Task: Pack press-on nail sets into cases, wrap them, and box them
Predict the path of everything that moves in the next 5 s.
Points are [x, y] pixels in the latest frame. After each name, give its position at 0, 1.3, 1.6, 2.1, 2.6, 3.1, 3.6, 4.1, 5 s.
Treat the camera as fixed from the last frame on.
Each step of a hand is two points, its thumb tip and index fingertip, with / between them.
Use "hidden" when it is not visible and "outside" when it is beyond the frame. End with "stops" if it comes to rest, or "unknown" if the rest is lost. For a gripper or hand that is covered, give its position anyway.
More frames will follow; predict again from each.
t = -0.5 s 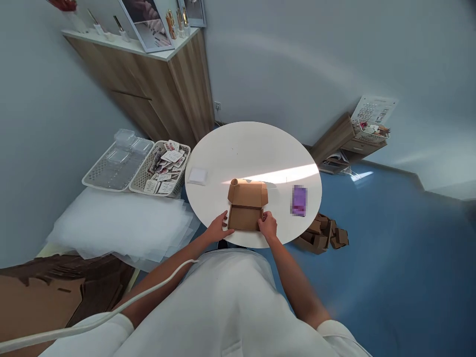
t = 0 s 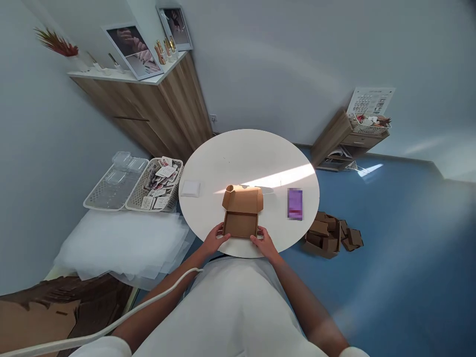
brown cardboard mailer box: [242, 215] [252, 200] [252, 200] [252, 200] [252, 200] [252, 200] [252, 200] [252, 200] [252, 212]
white foam-wrapped nail case: [190, 187] [190, 187] [190, 187] [192, 190] [200, 194] [248, 203] [250, 212] [251, 212] hidden
left hand: [230, 235]/[226, 223] [211, 224]/[207, 213] [190, 204]/[183, 197] [189, 196]/[189, 191] [193, 199]/[194, 197] [242, 213]/[243, 205] [246, 225]/[248, 218] [233, 193]/[233, 198] [231, 200]/[237, 205]
right hand: [252, 236]/[257, 227] [233, 216]/[232, 214] [203, 202]/[204, 203] [198, 192]/[201, 190] [207, 196]/[208, 194] [257, 209]/[255, 205] [257, 222]/[254, 217] [276, 195]/[274, 195] [273, 206]/[265, 205]

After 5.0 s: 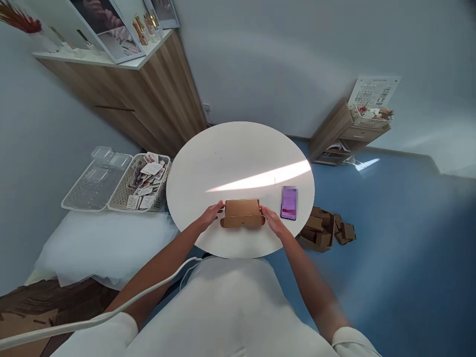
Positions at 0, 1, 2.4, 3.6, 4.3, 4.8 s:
brown cardboard mailer box: [242, 213] [239, 216] [224, 221] [227, 226] [236, 232] [322, 248]
left hand: [220, 201]/[228, 205] [229, 231]/[228, 215] [208, 215]/[211, 207] [213, 231]/[213, 220] [225, 222]/[223, 221] [316, 239]/[307, 233]
right hand: [265, 208]/[257, 205] [250, 228]/[255, 215] [241, 226]/[243, 216] [237, 242]/[247, 227] [248, 237]/[254, 225] [332, 253]/[337, 248]

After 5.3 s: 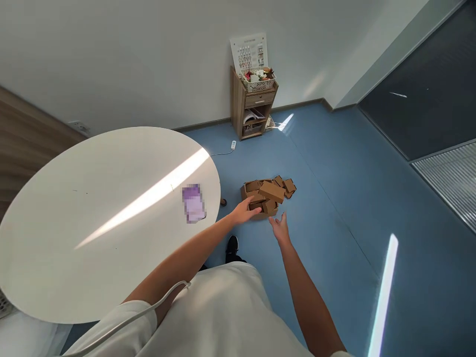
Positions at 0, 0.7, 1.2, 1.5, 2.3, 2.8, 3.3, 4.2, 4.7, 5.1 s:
card of press-on nails: hidden hidden hidden hidden outside outside outside outside [90, 294] [81, 286]
left hand: [261, 209]/[257, 196] [117, 293]/[125, 282] outside outside outside outside outside outside [83, 307]/[97, 306] [65, 296]/[85, 283]
right hand: [270, 216]/[286, 210] [153, 262]/[159, 249] outside outside outside outside outside [19, 341]/[37, 317] [94, 275]/[100, 263] [96, 278]/[108, 266]

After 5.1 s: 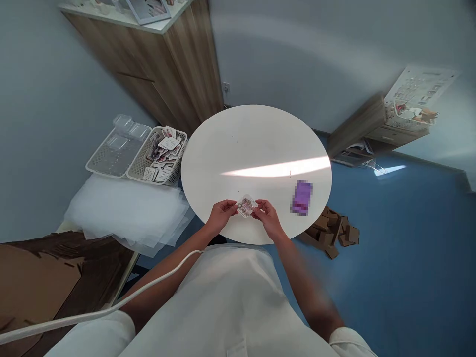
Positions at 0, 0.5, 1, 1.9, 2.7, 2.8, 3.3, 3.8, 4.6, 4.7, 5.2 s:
card of press-on nails: [246, 206] [222, 199] [203, 193] [200, 192] [194, 182] stops
left hand: [239, 206]/[239, 204] [215, 200]/[216, 200] [197, 198]/[200, 192] [196, 200]/[199, 191] [191, 189]/[192, 181] [190, 189]/[191, 180] [188, 196]/[188, 188] [169, 223]/[172, 217] [81, 218]/[92, 208] [77, 208]/[90, 198] [106, 145]/[108, 143]
right hand: [256, 208]/[255, 204] [231, 193]/[232, 192] [210, 199]/[211, 187] [201, 200]/[207, 191] [195, 190]/[203, 181] [195, 190]/[204, 181] [199, 206]/[207, 197] [198, 213]/[201, 206] [106, 206]/[114, 199] [109, 188]/[116, 183] [128, 138]/[132, 130]

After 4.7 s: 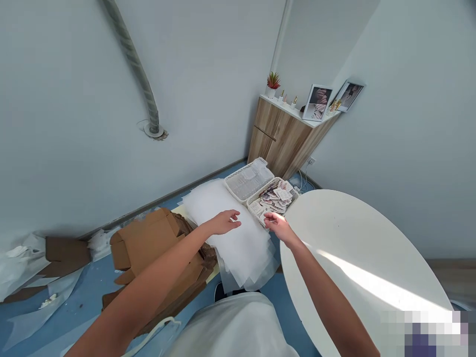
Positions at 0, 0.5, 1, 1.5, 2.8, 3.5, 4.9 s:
clear hinged plastic case: [260, 164] [260, 164] [259, 164] [258, 167] [305, 301] [368, 336] [372, 332]
left hand: [241, 223]/[241, 216] [256, 179]/[251, 175] [258, 169]/[253, 161] [253, 171]/[251, 165] [301, 295]/[298, 284] [370, 352]/[353, 326] [360, 348]/[360, 302]
right hand: [265, 222]/[263, 216] [267, 179]/[268, 174] [261, 171]/[266, 162] [261, 170]/[264, 165] [321, 322]/[317, 309] outside/[379, 345] outside/[384, 345]

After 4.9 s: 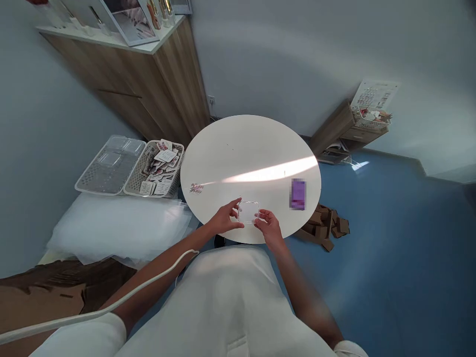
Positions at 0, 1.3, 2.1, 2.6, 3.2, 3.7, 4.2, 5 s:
clear hinged plastic case: [248, 212] [255, 216] [261, 214] [256, 209] [249, 214] [248, 214] [251, 205] [252, 203]
left hand: [243, 227]/[241, 199] [250, 231]/[250, 205] [256, 225]/[253, 205] [251, 229]/[250, 217] [243, 225]/[242, 216] [241, 229]/[240, 218] [246, 221]/[246, 211] [235, 227]/[234, 218]
right hand: [257, 219]/[260, 212] [258, 232]/[262, 209] [266, 228]/[267, 208] [266, 209]/[260, 207] [253, 223]/[254, 215] [252, 227]/[258, 219] [254, 219]/[257, 211] [256, 223]/[261, 213]

